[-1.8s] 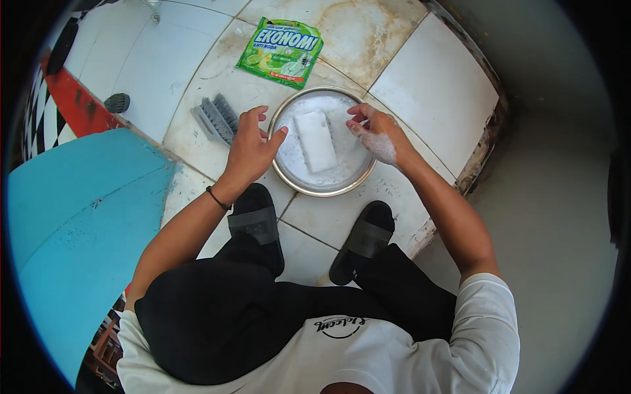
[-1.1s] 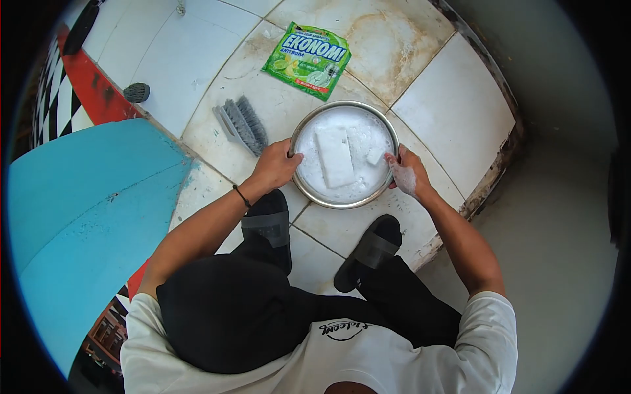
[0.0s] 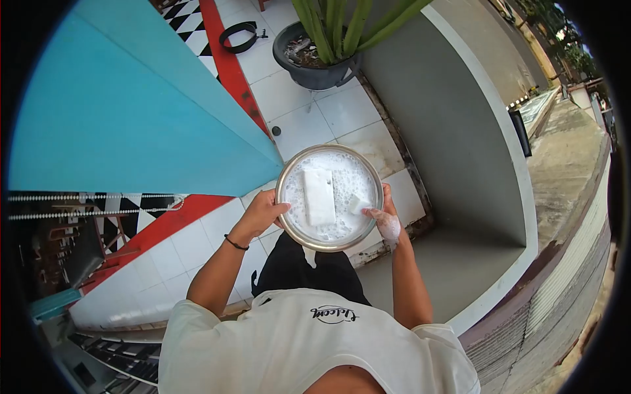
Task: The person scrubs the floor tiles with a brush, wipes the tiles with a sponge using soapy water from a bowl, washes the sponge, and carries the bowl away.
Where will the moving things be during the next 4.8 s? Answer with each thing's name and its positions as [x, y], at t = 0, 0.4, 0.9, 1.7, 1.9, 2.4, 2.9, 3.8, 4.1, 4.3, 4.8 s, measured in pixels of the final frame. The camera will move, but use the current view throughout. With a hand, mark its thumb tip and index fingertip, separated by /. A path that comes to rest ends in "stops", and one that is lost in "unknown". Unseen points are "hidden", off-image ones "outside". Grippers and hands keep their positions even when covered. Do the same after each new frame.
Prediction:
round metal bowl with soapy sponges: [329, 198] [250, 226] [124, 288] [71, 306] [74, 310] [68, 319] [65, 319] [56, 301] [53, 289] [51, 282] [48, 262]
left hand: [289, 205]/[295, 200] [214, 263]/[219, 253] [120, 319]/[132, 323] [195, 374]/[200, 370] [184, 356]/[186, 351] [93, 361]/[97, 361] [118, 350]/[118, 349] [76, 333]/[78, 335] [84, 330]/[85, 331] [80, 327]/[81, 327] [48, 289]/[50, 290]
right hand: [365, 210]/[372, 186] [309, 205]/[297, 176] [143, 257]/[138, 238] [62, 287]/[66, 287] [65, 294]/[69, 295] [61, 307]/[65, 308] [61, 309]/[63, 310] [54, 295]/[55, 295] [51, 285]/[52, 283] [50, 279]/[51, 277] [48, 261]/[48, 259]

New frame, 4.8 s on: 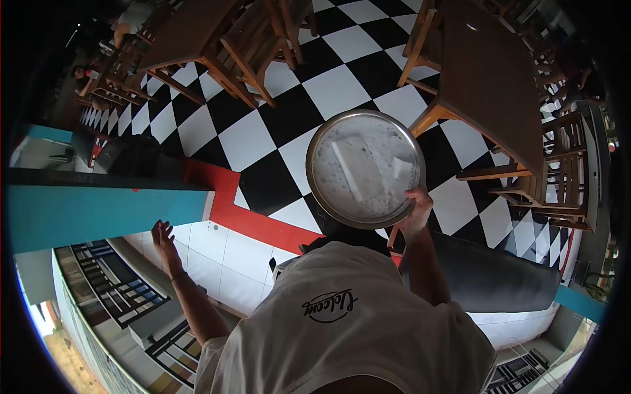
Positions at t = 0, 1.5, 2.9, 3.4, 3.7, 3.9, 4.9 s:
round metal bowl with soapy sponges: [366, 169] outside outside outside outside outside [134, 5]
left hand: [160, 225]/[160, 220] outside outside outside outside [172, 8]/[173, 9] [140, 22]/[141, 22]
right hand: [408, 194]/[403, 175] outside outside outside outside outside [137, 1]/[137, 2]

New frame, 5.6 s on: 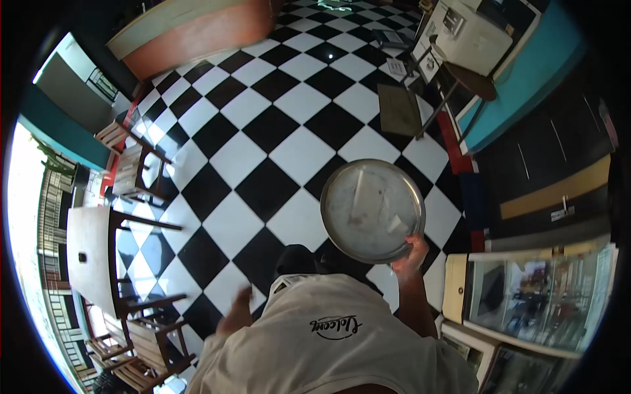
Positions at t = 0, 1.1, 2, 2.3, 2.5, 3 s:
round metal bowl with soapy sponges: [373, 211] [361, 9] outside outside outside outside
left hand: [247, 274]/[248, 278] [284, 49]/[283, 48] outside outside outside outside
right hand: [410, 237]/[405, 220] [375, 11]/[374, 12] outside outside outside outside

